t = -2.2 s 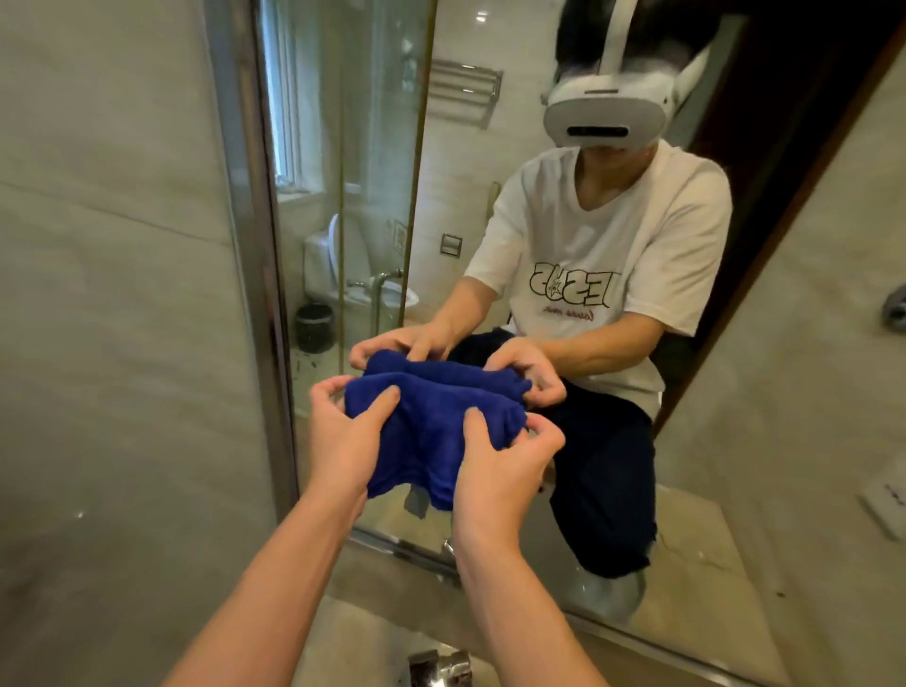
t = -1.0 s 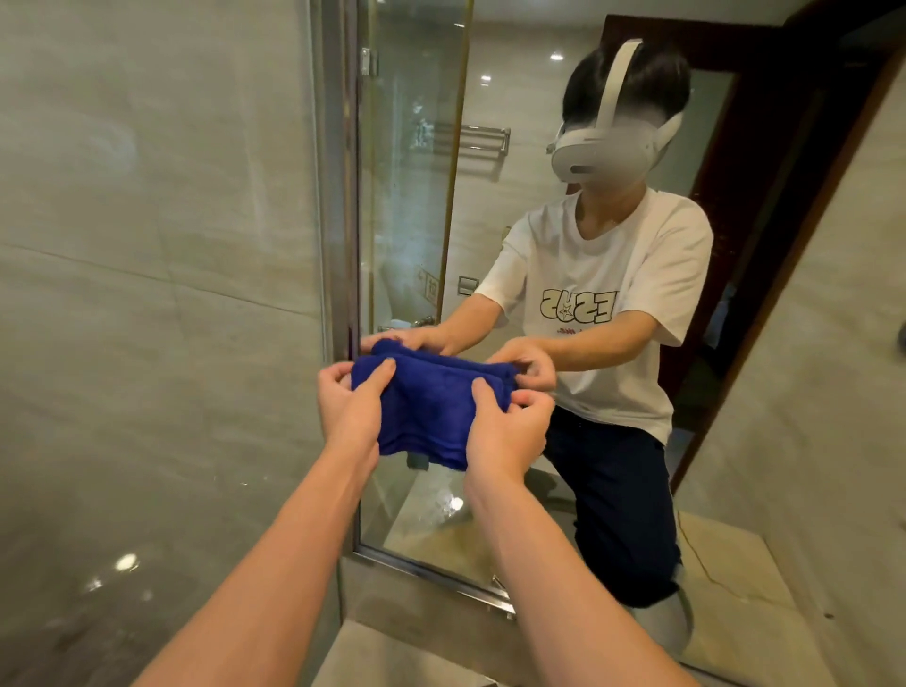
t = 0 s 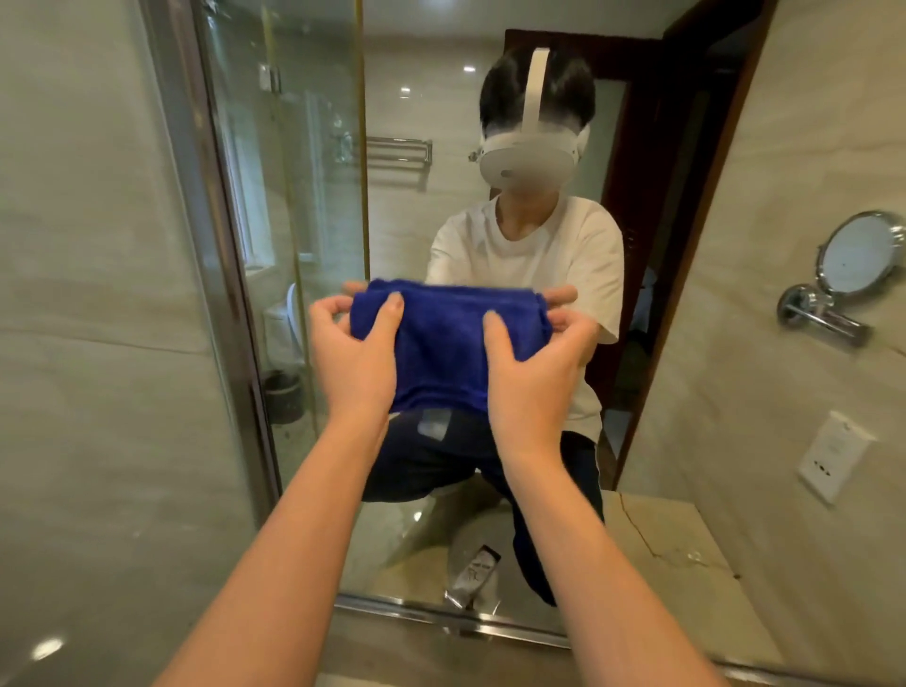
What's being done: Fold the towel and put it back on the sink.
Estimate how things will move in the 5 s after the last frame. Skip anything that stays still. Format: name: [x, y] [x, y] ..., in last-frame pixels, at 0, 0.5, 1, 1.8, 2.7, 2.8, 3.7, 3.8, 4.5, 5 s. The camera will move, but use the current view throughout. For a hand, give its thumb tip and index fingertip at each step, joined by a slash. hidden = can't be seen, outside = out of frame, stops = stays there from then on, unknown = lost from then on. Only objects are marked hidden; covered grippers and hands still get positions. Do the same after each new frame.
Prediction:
blue towel: [444, 347] [540, 432] [642, 533] [865, 412] outside outside [764, 296] [725, 255] outside outside
left hand: [396, 297]/[361, 302] [492, 377]/[460, 382] [597, 490]/[567, 486] [827, 348]/[785, 352] outside outside [709, 236]/[703, 232] [664, 190]/[654, 183] outside outside
right hand: [499, 317]/[542, 314] [602, 389]/[637, 391] [689, 508]/[722, 504] outside outside outside [830, 235]/[885, 221] [793, 193]/[856, 161] outside outside

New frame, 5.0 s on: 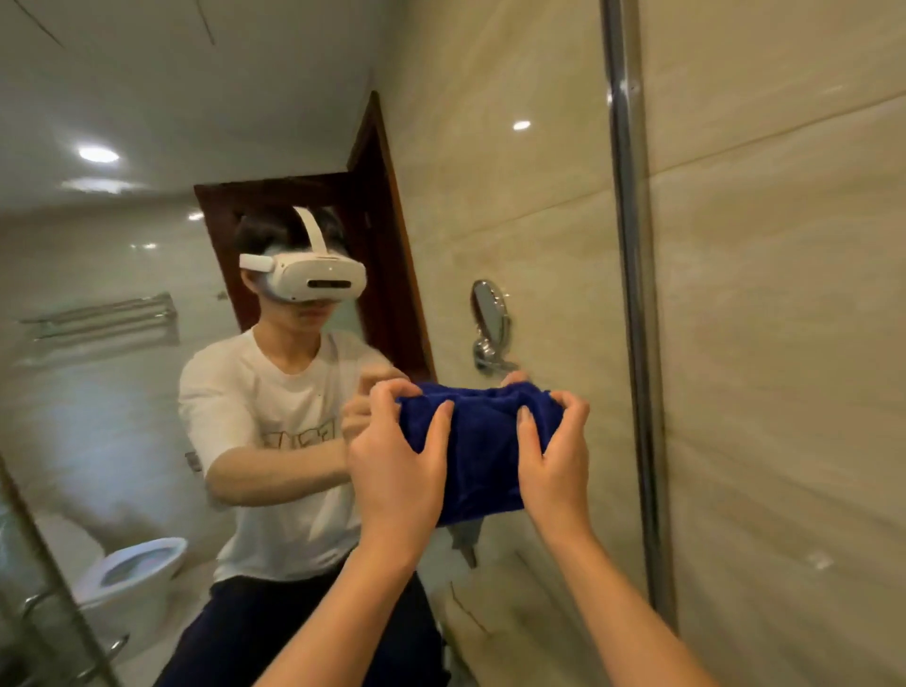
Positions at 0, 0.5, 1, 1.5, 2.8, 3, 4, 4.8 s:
blue towel: [481, 452] [578, 480] [618, 636] outside outside outside outside outside
left hand: [445, 402]/[419, 390] [559, 449]/[532, 423] [600, 635]/[590, 610] outside/[593, 686] outside outside outside outside
right hand: [522, 408]/[539, 397] [609, 446]/[625, 435] [650, 603]/[660, 590] [657, 673]/[662, 665] outside outside outside outside

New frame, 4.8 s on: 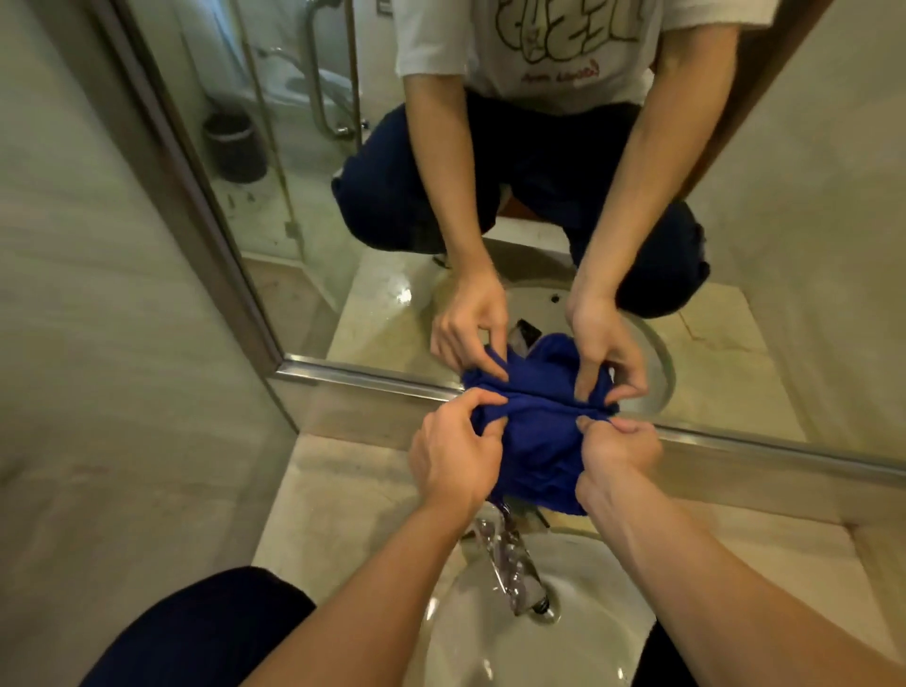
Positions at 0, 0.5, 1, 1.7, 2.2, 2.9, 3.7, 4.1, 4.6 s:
blue towel: [539, 449] [386, 418] [327, 417] [555, 454] [607, 459] [676, 476] [853, 601] outside outside
left hand: [504, 412]/[500, 394] [354, 386]/[356, 362] [279, 391]/[288, 366] [493, 402]/[495, 384] [555, 429]/[583, 438] [633, 432]/[659, 440] [776, 522]/[796, 530] [833, 582]/[884, 554] [799, 565]/[865, 572]
right hand: [584, 416]/[611, 426] [443, 397]/[466, 397] [370, 384]/[390, 387] [612, 409]/[642, 405] [677, 425]/[652, 415] [729, 476]/[764, 406] outside outside outside

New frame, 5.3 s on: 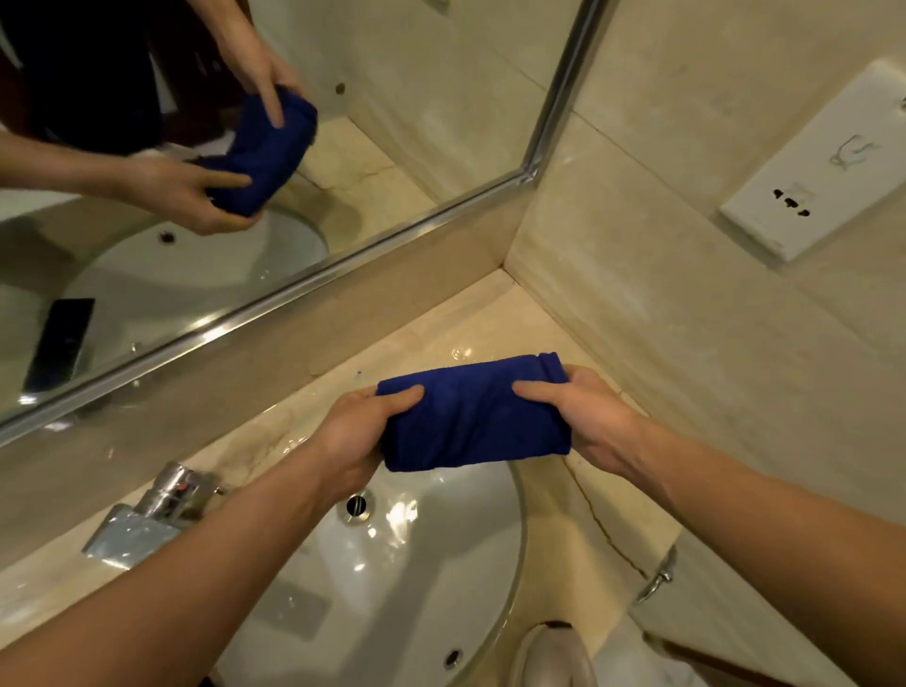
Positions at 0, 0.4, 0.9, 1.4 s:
blue towel: [474, 412] [494, 359] [488, 308] [482, 309]
left hand: [423, 395]/[429, 393] [458, 351]/[444, 357] [459, 321]/[451, 320] [464, 326]/[437, 314]
right hand: [509, 386]/[513, 379] [522, 324]/[533, 325] [517, 290]/[522, 278] [504, 309]/[521, 275]

